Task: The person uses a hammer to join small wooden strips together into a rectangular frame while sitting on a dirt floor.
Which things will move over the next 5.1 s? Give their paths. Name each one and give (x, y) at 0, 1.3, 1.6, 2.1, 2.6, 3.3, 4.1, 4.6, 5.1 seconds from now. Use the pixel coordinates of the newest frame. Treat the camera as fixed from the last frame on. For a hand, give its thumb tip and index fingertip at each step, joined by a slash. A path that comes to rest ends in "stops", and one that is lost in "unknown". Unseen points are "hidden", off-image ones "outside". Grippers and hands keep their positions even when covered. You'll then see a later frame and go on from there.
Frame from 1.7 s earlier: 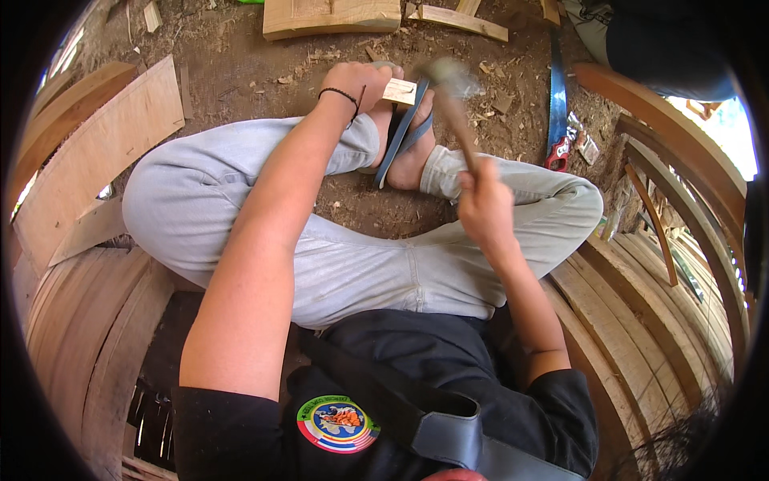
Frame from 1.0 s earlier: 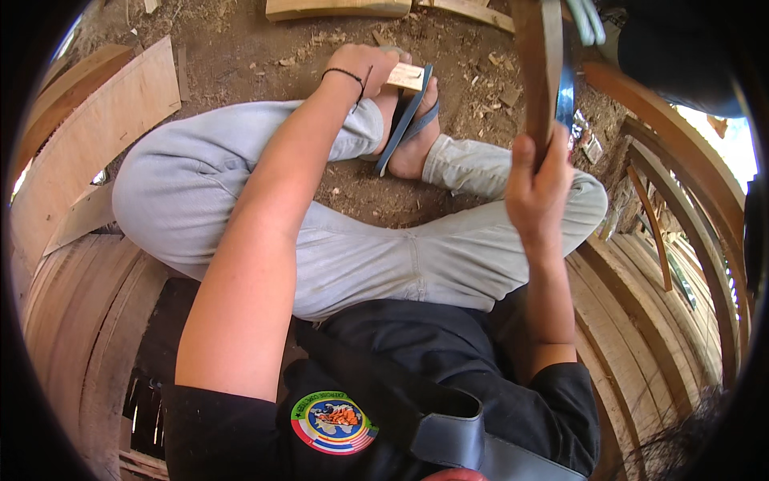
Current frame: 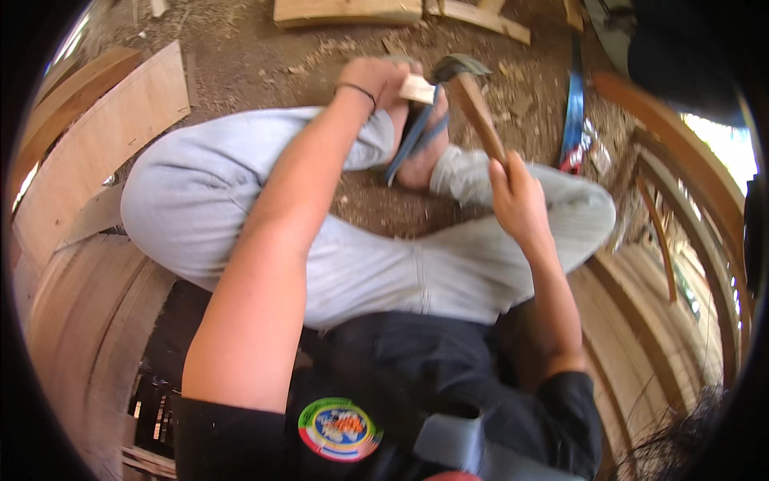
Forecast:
claw hammer with wooden handle: (478, 115) (583, 87) (495, 103) (544, 79) (678, 122) (592, 171) (494, 114) (558, 83) (533, 94)
L-shaped piece of joined wooden strips: (416, 89) (415, 83) (419, 88) (411, 84) (417, 90) (383, 80) (412, 80) (418, 79) (424, 82)
left hand: (394, 82)/(395, 76) (394, 76)/(396, 69) (395, 78)/(398, 72) (387, 78)/(392, 70) (393, 82)/(396, 75) (358, 76)/(360, 69) (393, 84)/(395, 68) (396, 83)/(400, 68) (395, 84)/(404, 71)
right hand: (499, 168)/(507, 162) (547, 145)/(549, 142) (497, 156)/(511, 155) (527, 127)/(540, 132) (618, 135)/(598, 105) (567, 191)/(559, 182) (503, 157)/(506, 148) (535, 125)/(533, 132) (535, 120)/(527, 125)

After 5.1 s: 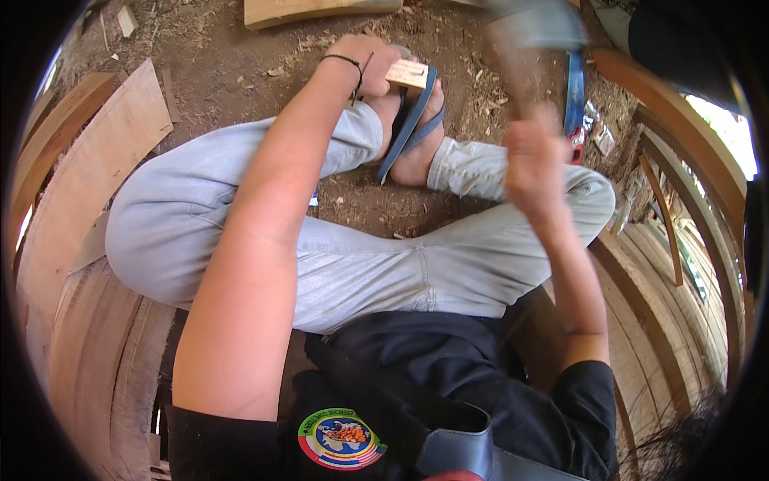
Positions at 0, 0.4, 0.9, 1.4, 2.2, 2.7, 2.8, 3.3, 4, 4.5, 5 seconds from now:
claw hammer with wooden handle: (525, 87) (485, 94) (508, 71) (644, 43) (679, 67) (462, 110) (485, 81) (664, 46) (534, 60) (665, 43) (605, 161)
L-shaped piece of joined wooden strips: (406, 75) (407, 76) (402, 78) (398, 71) (402, 79) (409, 82) (402, 84) (398, 70) (404, 97) (404, 85) (383, 80)
left hand: (376, 80)/(384, 65) (376, 81)/(388, 68) (370, 80)/(389, 68) (369, 83)/(383, 70) (382, 91)/(392, 78) (373, 87)/(393, 72) (379, 93)/(396, 76) (371, 88)/(386, 74) (376, 98)/(391, 80) (388, 86)/(400, 70) (355, 85)/(368, 69)
right hand: (528, 118)/(520, 120) (504, 124)/(504, 127) (532, 106)/(520, 118) (602, 72)/(576, 72) (589, 79)/(563, 90) (493, 130)/(501, 140) (495, 129)/(504, 138) (589, 104)/(558, 122) (524, 105)/(519, 122) (664, 71)/(611, 62) (600, 195)/(556, 185)

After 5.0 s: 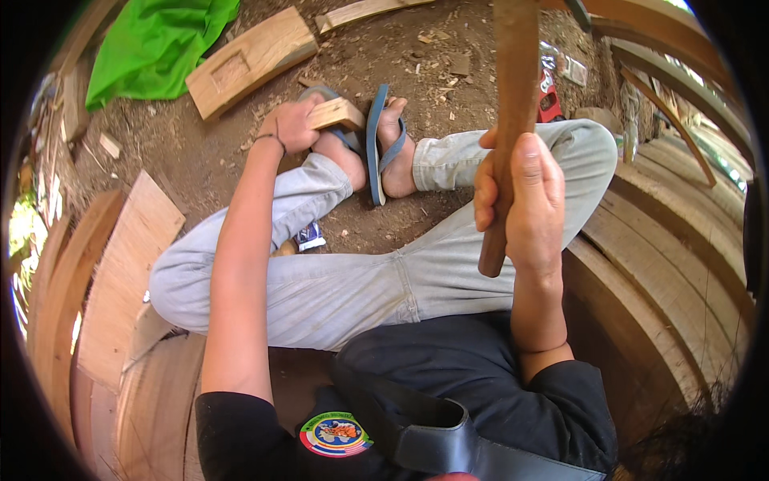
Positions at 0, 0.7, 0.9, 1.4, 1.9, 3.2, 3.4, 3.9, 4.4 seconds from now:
claw hammer with wooden handle: (518, 90) (523, 136) (537, 155) (499, 239) (504, 242) (408, 123) (399, 112) (390, 73) outside
L-shaped piece of joined wooden strips: (335, 114) (333, 100) (318, 79) (330, 114) (320, 126) (352, 120) (357, 118) (352, 119) (350, 121)
left hand: (313, 129)/(319, 110) (309, 118)/(296, 105) (313, 111)/(289, 98) (312, 112)/(327, 117) (311, 125)/(328, 125) (345, 112)/(357, 130) (348, 112)/(359, 129) (346, 112)/(357, 134) (344, 114)/(356, 135)
right hand: (527, 128)/(481, 142) (531, 177)/(494, 185) (537, 195)/(506, 202) (502, 273)/(481, 278) (502, 279)/(473, 276) (428, 148)/(437, 151) (419, 124)/(435, 129) (416, 96)/(432, 98) (405, 18)/(403, 26)

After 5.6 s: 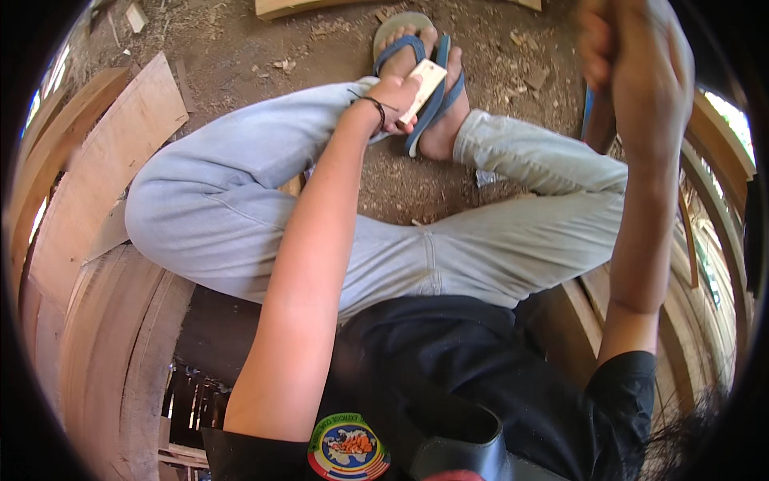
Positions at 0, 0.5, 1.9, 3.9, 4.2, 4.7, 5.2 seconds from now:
claw hammer with wooden handle: (603, 36) (625, 16) (482, 84) (585, 93) stops
L-shaped piece of joined wooden strips: (423, 88) (428, 80) (428, 98) (429, 105) (427, 113) (417, 160) (413, 167)
left hand: (419, 77)/(420, 101) (423, 67)/(424, 93) (422, 73)/(422, 91) (391, 123)/(393, 94) (428, 168)/(408, 122) (416, 205)/(416, 159) (419, 206)/(415, 165)
right hand: (592, 20)/(561, 24) (572, 31)/(560, 43) (508, 81)/(516, 97) (497, 129)/(506, 121) (482, 140)/(494, 137) (462, 183)/(456, 164) (457, 190)/(455, 169)

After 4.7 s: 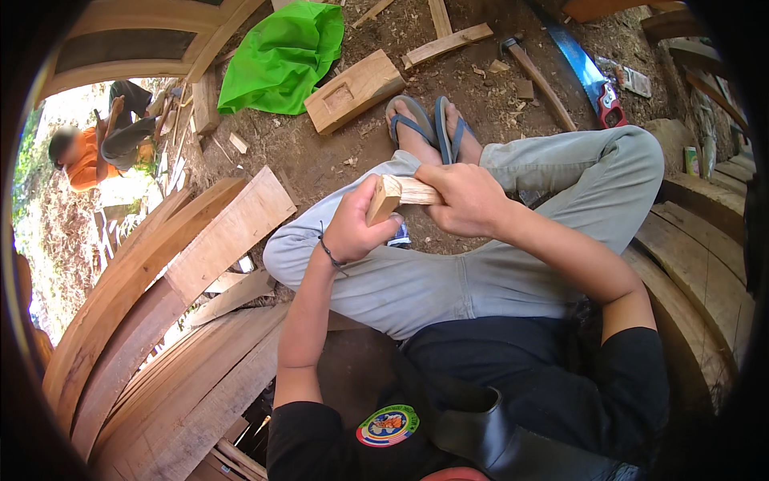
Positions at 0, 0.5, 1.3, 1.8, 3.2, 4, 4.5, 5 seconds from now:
claw hammer with wooden handle: (537, 79) (537, 79) (537, 79) (537, 79) (527, 71) (497, 26) (435, 115) (474, 54)
L-shaped piece of joined wooden strips: (392, 190) (399, 198) (359, 140) (309, 145) (399, 158) (416, 157) stops
left hand: (399, 218)/(393, 191) (409, 222)/(405, 198) (366, 157)/(358, 153) (299, 136)/(305, 147) (382, 137)/(380, 141) (381, 143)/(384, 152) (383, 143)/(387, 149) (384, 139)/(388, 146)
right hand: (433, 197)/(427, 187) (440, 205)/(433, 191) (431, 160)/(431, 128) (475, 155)/(476, 127) (513, 52)/(519, 56) (493, 33)/(500, 52) (433, 128)/(445, 152) (448, 100)/(446, 131)

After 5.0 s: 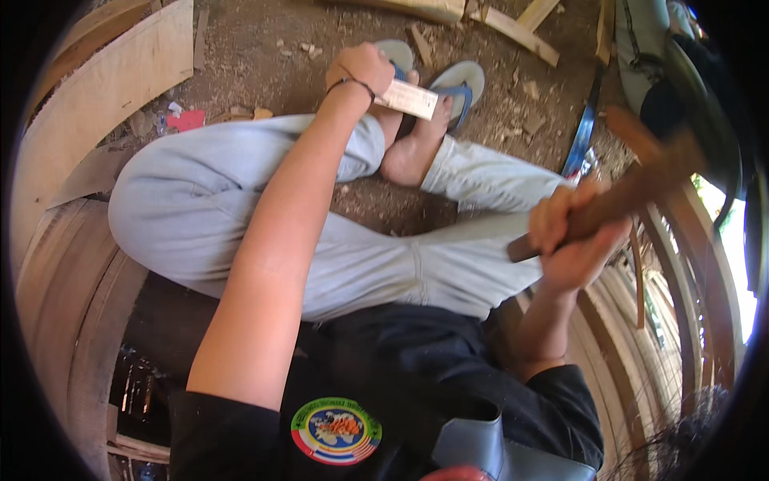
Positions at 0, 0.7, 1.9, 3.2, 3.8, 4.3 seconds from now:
claw hammer with wooden handle: (631, 192) (609, 152) (457, 156) (569, 160) stops
L-shaped piece of joined wooden strips: (405, 99) (391, 94) (398, 101) (437, 23) (480, 127) (421, 122)
left hand: (385, 56)/(376, 63) (373, 54)/(364, 62) (377, 56)/(371, 58) (434, 54)/(405, 36) (476, 126)/(466, 123) (420, 132)/(414, 129)
right hand: (599, 209)/(555, 201) (603, 181)/(559, 184) (486, 175)/(470, 190) (519, 137)/(547, 120) (499, 176)/(520, 170) (453, 164)/(473, 146)

